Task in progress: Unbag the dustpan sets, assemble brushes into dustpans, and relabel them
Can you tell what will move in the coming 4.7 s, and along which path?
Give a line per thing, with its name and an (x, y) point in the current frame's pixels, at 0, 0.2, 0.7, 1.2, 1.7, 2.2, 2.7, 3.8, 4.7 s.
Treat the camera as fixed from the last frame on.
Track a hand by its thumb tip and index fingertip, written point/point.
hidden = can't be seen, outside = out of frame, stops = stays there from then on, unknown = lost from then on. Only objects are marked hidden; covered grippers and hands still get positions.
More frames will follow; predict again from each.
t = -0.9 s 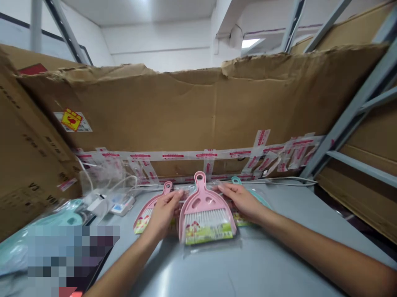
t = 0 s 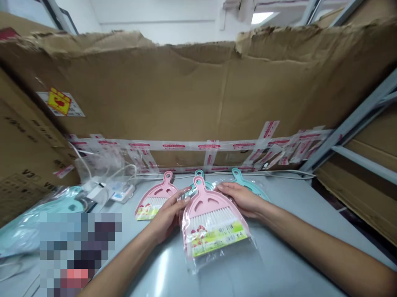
pink dustpan and brush set in clear bag: (212, 223) (214, 225) (208, 234) (210, 205) (216, 201) (317, 207) (297, 197) (311, 213) (311, 213)
clear plastic bag: hidden hidden hidden hidden hidden hidden hidden (126, 174) (163, 161)
left hand: (192, 199)/(192, 191) (193, 202)/(192, 191) (196, 206)/(198, 191) (199, 232)/(204, 237) (203, 234)/(205, 245) (205, 240)/(212, 240) (204, 233)/(209, 232) (143, 178)/(143, 174) (166, 191)/(158, 189)
right hand: (216, 187)/(216, 192) (214, 187)/(213, 194) (206, 185)/(202, 183) (225, 174)/(224, 174) (230, 174)/(229, 174) (302, 170)/(300, 172) (276, 165)/(280, 169) (221, 200)/(215, 197) (220, 195)/(213, 192)

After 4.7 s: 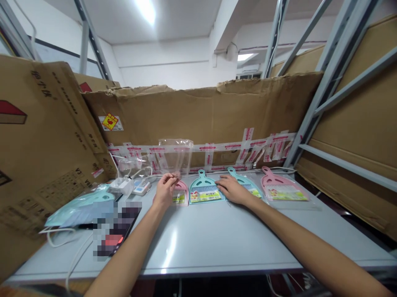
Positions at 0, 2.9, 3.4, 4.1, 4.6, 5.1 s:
teal dustpan and brush set: (204, 189) (213, 201) (213, 210) (211, 208) (218, 195) (217, 206)
clear plastic bag: (176, 158) hidden hidden hidden (184, 186) (189, 195)
right hand: (218, 186)/(213, 185) (217, 180)/(217, 180) (212, 187)/(213, 186) (212, 184)/(212, 185) (222, 175)/(223, 175) (215, 182)/(218, 181)

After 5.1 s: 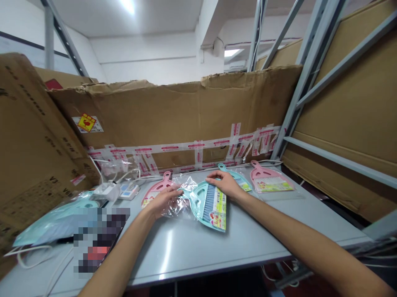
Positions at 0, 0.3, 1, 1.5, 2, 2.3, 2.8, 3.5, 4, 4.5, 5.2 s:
teal dustpan and brush set: (208, 205) (203, 188) (199, 179) (194, 183) (193, 183) (194, 182) (190, 178) (190, 177) (186, 174) (189, 174) (189, 176)
clear plastic bag: (180, 196) (181, 189) (183, 185) (186, 186) (192, 184) (192, 184) (191, 179) (191, 179) (187, 176) (191, 177) (193, 180)
left hand: (184, 192)/(184, 187) (178, 186)/(178, 183) (174, 181)/(178, 177) (170, 177)/(178, 178) (170, 177)/(178, 175) (169, 176)/(178, 174) (165, 175)/(173, 172) (166, 176)/(173, 169) (162, 176)/(170, 170) (162, 174)/(171, 169) (165, 174)/(171, 176)
right hand: (205, 180)/(208, 179) (215, 166)/(212, 171) (211, 173)/(207, 172) (206, 177)/(202, 178) (212, 169)/(207, 171) (210, 174)/(207, 171) (208, 175)/(202, 171) (209, 174)/(201, 170) (210, 174)/(201, 170) (210, 172)/(205, 173) (211, 172)/(206, 174)

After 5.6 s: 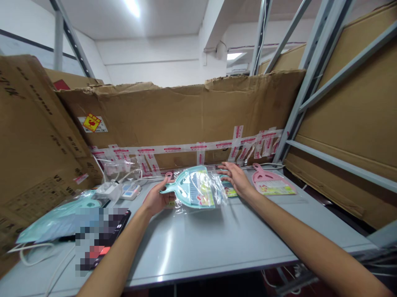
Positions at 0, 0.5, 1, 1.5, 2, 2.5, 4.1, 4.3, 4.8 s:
teal dustpan and brush set: (195, 187) (201, 214) (200, 185) (197, 186) (194, 188) (191, 184) stops
pink dustpan and brush set: (163, 195) (163, 195) (163, 195) (163, 195) (163, 195) (163, 195) (201, 206) (206, 210) (201, 238)
clear plastic bag: (200, 190) (205, 218) (203, 189) (199, 189) (196, 191) (194, 187) stops
clear plastic bag: hidden hidden hidden hidden (122, 170) (126, 168) (142, 180) (153, 202) (159, 198)
left hand: (169, 177)/(174, 182) (177, 183)/(186, 187) (191, 197)/(190, 188) (194, 202)/(195, 196) (184, 189)/(185, 186) (143, 173)/(143, 172) (157, 175)/(154, 180) (160, 178)/(157, 185) (170, 180)/(169, 185)
right hand: (224, 162)/(222, 164) (206, 196)/(201, 188) (209, 179)/(212, 170) (211, 197)/(207, 179) (211, 199)/(208, 183) (209, 192)/(205, 184) (199, 186)/(201, 187) (200, 188)/(201, 189) (192, 207)/(192, 207)

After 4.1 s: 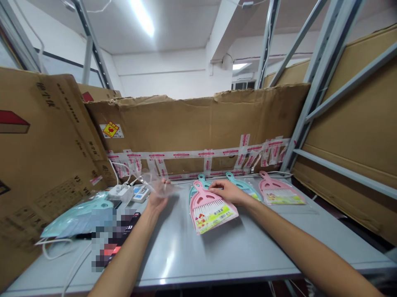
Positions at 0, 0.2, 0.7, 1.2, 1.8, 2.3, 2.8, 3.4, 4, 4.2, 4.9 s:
pink dustpan and brush set: (211, 210) (217, 213) (212, 239) (207, 232) (206, 214) (207, 210) (196, 189) (199, 190) stops
clear plastic bag: (155, 183) (165, 204) (171, 200) (178, 191) (193, 185) (200, 188) (185, 181) (184, 182) (188, 182) (189, 185) (193, 191)
left hand: (167, 179)/(164, 184) (170, 182)/(167, 188) (179, 184)/(178, 189) (188, 190)/(183, 189) (190, 189)/(192, 187) (196, 195)/(198, 194) (186, 186)/(187, 185) (182, 184)/(183, 182) (190, 196)/(192, 190) (166, 175)/(175, 177) (179, 182)/(179, 184)
right hand: (207, 191)/(209, 192) (208, 193)/(209, 194) (201, 211)/(200, 212) (199, 205)/(200, 205) (204, 192)/(205, 192) (205, 188)/(214, 186) (207, 186)/(206, 188) (208, 188)/(207, 188) (209, 186)/(207, 185) (211, 184)/(209, 184) (212, 181)/(213, 187)

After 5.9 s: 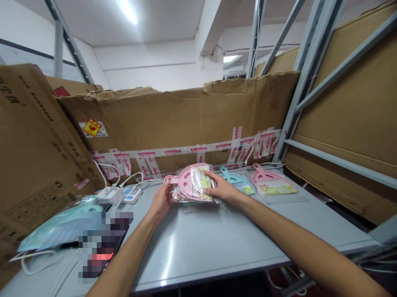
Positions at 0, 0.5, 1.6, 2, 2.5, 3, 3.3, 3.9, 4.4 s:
pink dustpan and brush set: (193, 183) (194, 189) (188, 181) (165, 205) (167, 212) (164, 197) (163, 196) stops
clear plastic bag: (191, 186) (194, 192) (195, 183) (170, 208) (169, 218) (164, 202) (163, 201) (160, 199) (160, 199)
left hand: (174, 179)/(175, 179) (178, 183)/(179, 185) (167, 178)/(168, 180) (159, 181)/(159, 189) (177, 193)/(171, 199) (178, 195)/(175, 199) (180, 191)/(180, 193) (192, 203)/(196, 202) (193, 203)/(194, 204)
right hand: (203, 193)/(201, 172) (203, 201)/(198, 173) (211, 172)/(214, 159) (208, 178)/(206, 173) (202, 195)/(198, 190) (200, 203)/(197, 196) (201, 203)/(197, 197) (201, 197)/(200, 199) (202, 197)/(199, 197)

